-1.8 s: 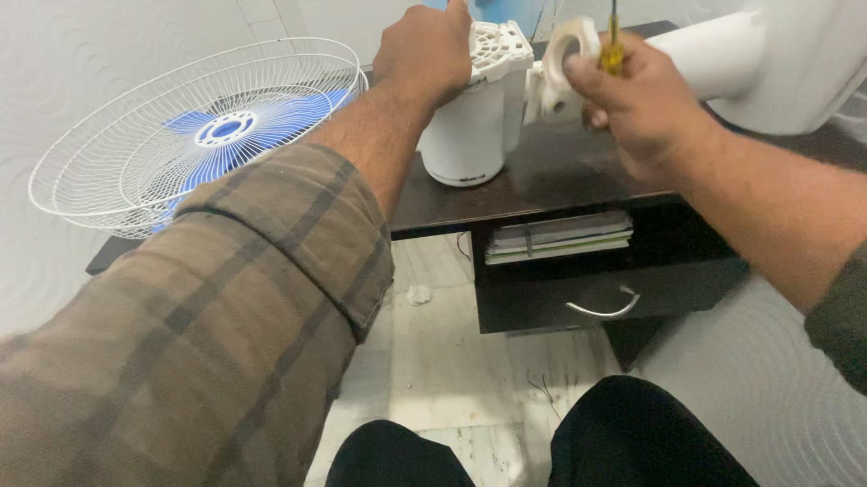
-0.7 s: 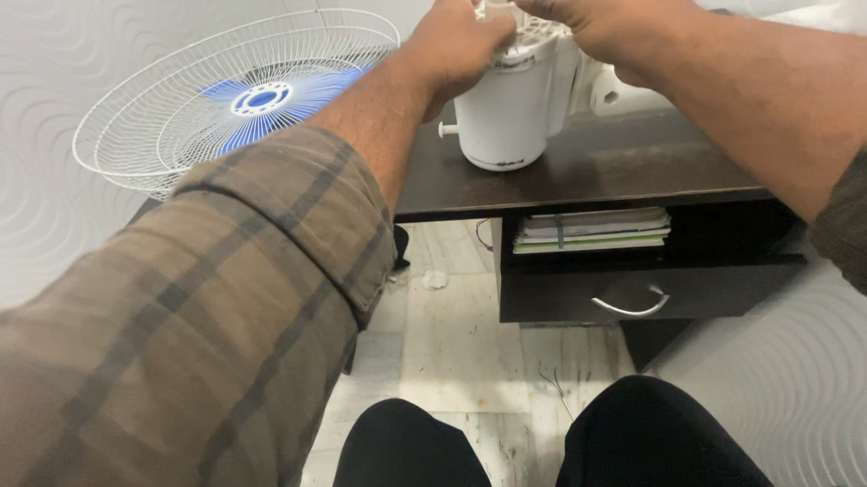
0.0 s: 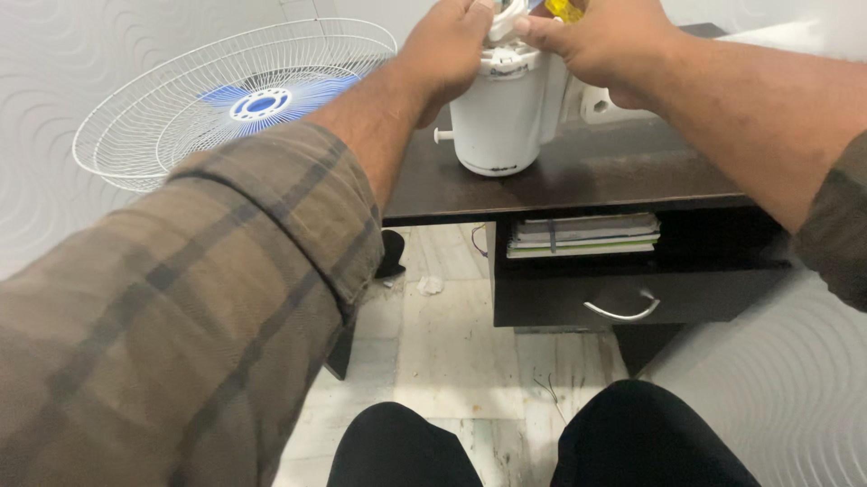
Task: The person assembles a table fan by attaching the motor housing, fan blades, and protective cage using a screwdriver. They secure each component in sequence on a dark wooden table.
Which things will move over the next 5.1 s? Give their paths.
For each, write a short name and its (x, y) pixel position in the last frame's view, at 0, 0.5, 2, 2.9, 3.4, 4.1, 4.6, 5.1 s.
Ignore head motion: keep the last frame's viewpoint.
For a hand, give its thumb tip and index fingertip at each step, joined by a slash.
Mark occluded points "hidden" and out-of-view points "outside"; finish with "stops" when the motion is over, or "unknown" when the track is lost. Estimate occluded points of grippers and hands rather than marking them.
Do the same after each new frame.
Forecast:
white plastic lock nut: (507, 23) (498, 6) (498, 19) (501, 34) (499, 32) (515, 46) (522, 41) (507, 36)
yellow-handled screwdriver: (557, 7) outside (547, 22) (563, 27) (545, 31) (545, 43) (558, 15) (558, 17)
left hand: (483, 10)/(495, 18) (515, 28)/outside (493, 57)/outside (501, 76)/(472, 6) (505, 72)/(472, 0) (515, 22)/(509, 3) (520, 26)/(513, 18) (504, 54)/outside
right hand: (521, 28)/(534, 31) (516, 33)/(534, 1) (531, 51)/(526, 9) (545, 44)/(538, 17) (535, 63)/(528, 17) (541, 67)/(526, 22) (528, 52)/(527, 25) (526, 68)/(522, 12)

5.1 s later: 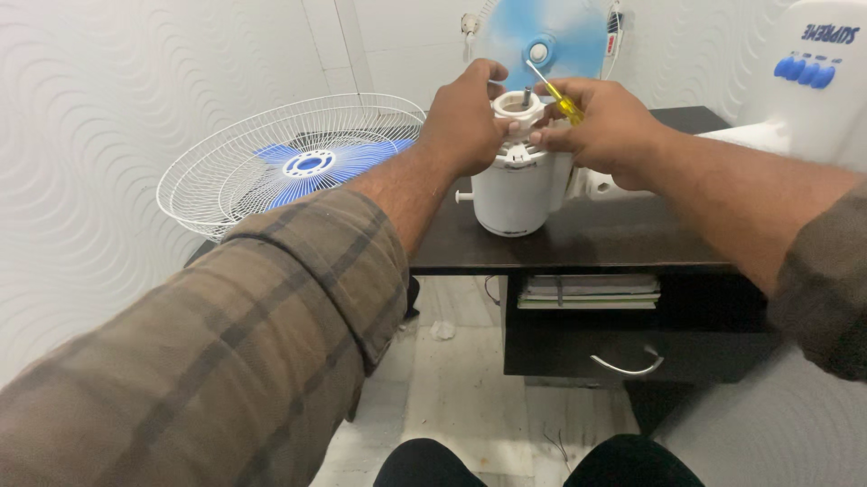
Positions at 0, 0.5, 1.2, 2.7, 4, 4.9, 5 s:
left hand: (515, 125)/(501, 76) (532, 97)/(493, 85) (515, 125)/(491, 63) (486, 107)/(451, 83) (490, 93)/(438, 87) (503, 126)/(468, 110) (484, 119)/(464, 96)
right hand: (533, 138)/(531, 93) (533, 144)/(529, 107) (533, 145)/(525, 104) (533, 143)/(540, 113) (532, 143)/(537, 114) (536, 147)/(536, 108) (537, 147)/(548, 121)

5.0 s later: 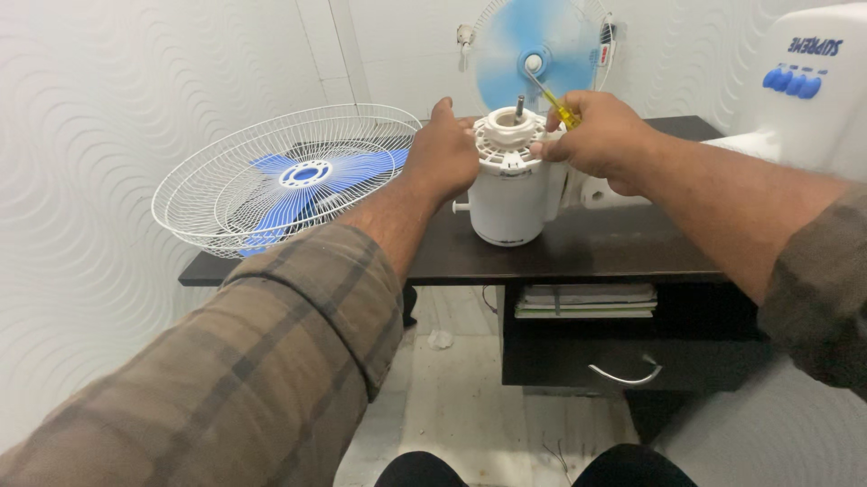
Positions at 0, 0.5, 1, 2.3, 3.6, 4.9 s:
white plastic lock nut: (511, 127) (505, 123) (509, 123) (501, 123) (508, 115) (501, 110)
yellow-handled screwdriver: (558, 107) (559, 110) (515, 118) (441, 223) (436, 229) (436, 229)
left hand: (481, 128)/(461, 106) (518, 136)/(464, 113) (487, 89)/(492, 118) (445, 252)/(436, 239) (502, 121)/(452, 77) (514, 125)/(473, 75)
right hand: (534, 156)/(544, 130) (532, 144)/(563, 134) (528, 143)/(546, 107) (533, 142)/(558, 111) (530, 172)/(546, 114) (528, 169)/(544, 114)

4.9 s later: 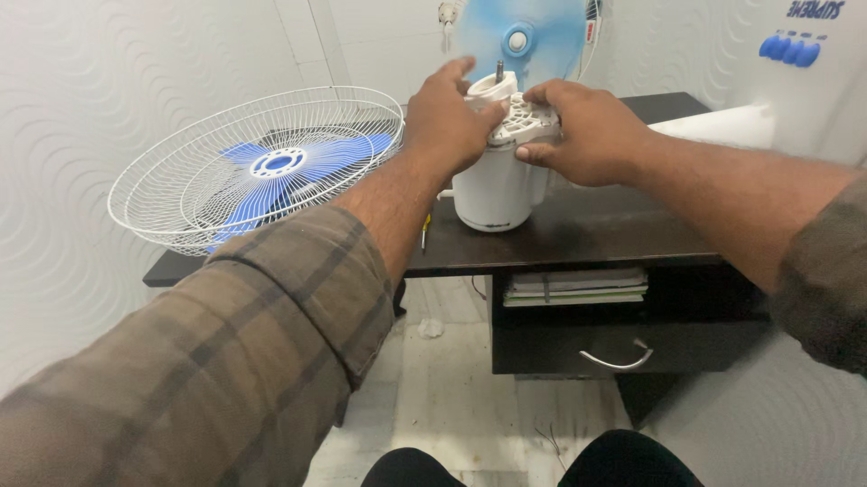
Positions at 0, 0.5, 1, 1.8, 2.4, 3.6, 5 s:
white plastic lock nut: (492, 92) (476, 69) (448, 164) (422, 203) (422, 210) (485, 127) (745, 171)
white wire rear fan guard: (274, 162) (274, 162) (274, 162) (279, 169) (274, 168) (283, 25) (520, 101)
left hand: (506, 108)/(461, 54) (489, 89)/(454, 49) (452, 197)/(423, 137) (209, 211)/(208, 238) (184, 184)/(193, 195) (164, 174)/(176, 173) (326, 119)/(332, 130)
right hand: (521, 156)/(537, 96) (524, 111)/(555, 70) (470, 137)/(446, 175) (415, 177)/(407, 196) (402, 173)/(405, 202) (497, 13)/(474, 55) (787, 61)/(692, 103)

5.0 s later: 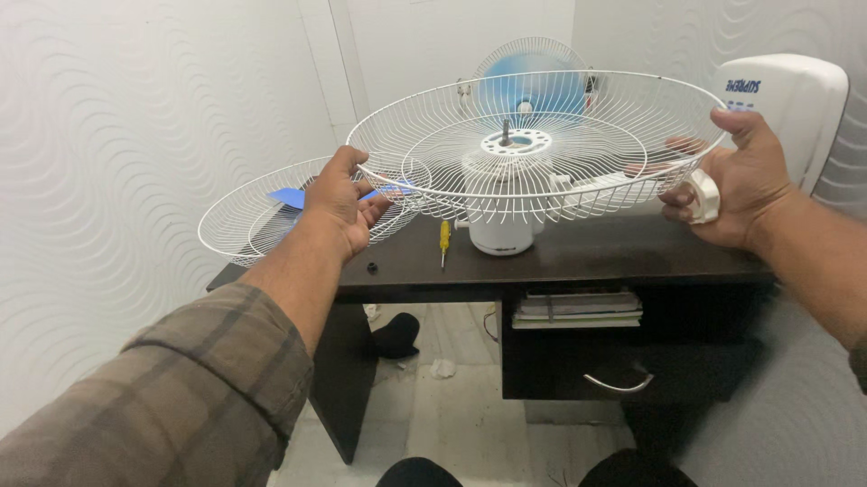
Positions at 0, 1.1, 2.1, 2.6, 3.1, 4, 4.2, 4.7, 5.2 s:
white plastic lock nut: (702, 196) (686, 197) (705, 179) (697, 192) (695, 195) (694, 196) (716, 178) (716, 164) (716, 150)
white wire rear fan guard: (516, 142) (504, 152) (504, 151) (501, 153) (500, 155) stops
left hand: (362, 154)/(364, 165) (346, 154)/(348, 167) (342, 143)/(343, 157) (320, 133)/(345, 148) (350, 148)/(349, 175) (337, 149)/(355, 155) (331, 141)/(331, 154) (479, 202)/(471, 163) (469, 205)/(456, 171)
right hand: (718, 111)/(655, 144) (692, 107)/(636, 146) (709, 95)/(675, 125) (710, 104)/(658, 138) (709, 106)/(658, 143) (700, 109)/(673, 133) (747, 81)/(729, 108) (636, 142)/(672, 109) (650, 111)/(672, 108)

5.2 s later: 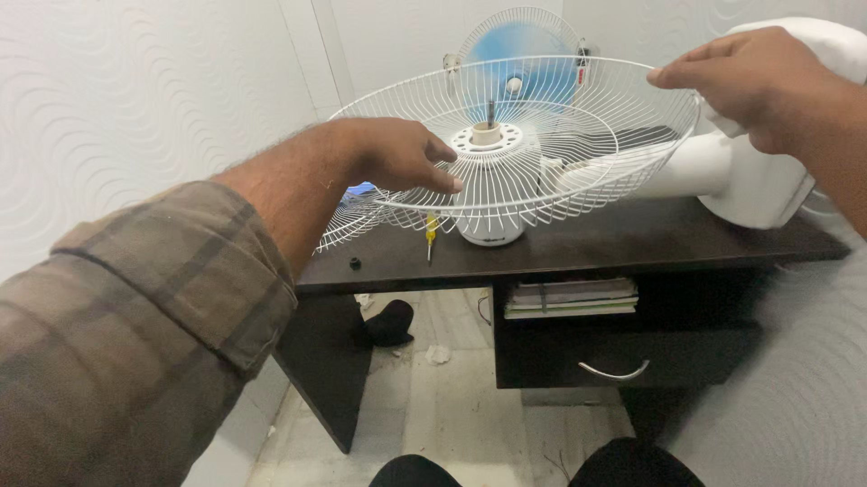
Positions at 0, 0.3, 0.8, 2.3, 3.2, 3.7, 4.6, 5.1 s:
white plastic lock nut: (725, 122) (731, 106) (580, 117) (486, 128) (489, 128) stops
left hand: (457, 188)/(444, 152) (470, 185)/(456, 146) (506, 196)/(496, 149) (490, 180)/(460, 156) (491, 178)/(477, 150) (491, 175)/(478, 149) (499, 175)/(474, 118) (492, 166)/(472, 128)
right hand: (653, 80)/(677, 76) (684, 68)/(704, 73) (580, 136)/(566, 102) (519, 170)/(507, 111) (528, 176)/(510, 107) (525, 179)/(514, 115) (530, 178)/(520, 112) (530, 175)/(521, 115)

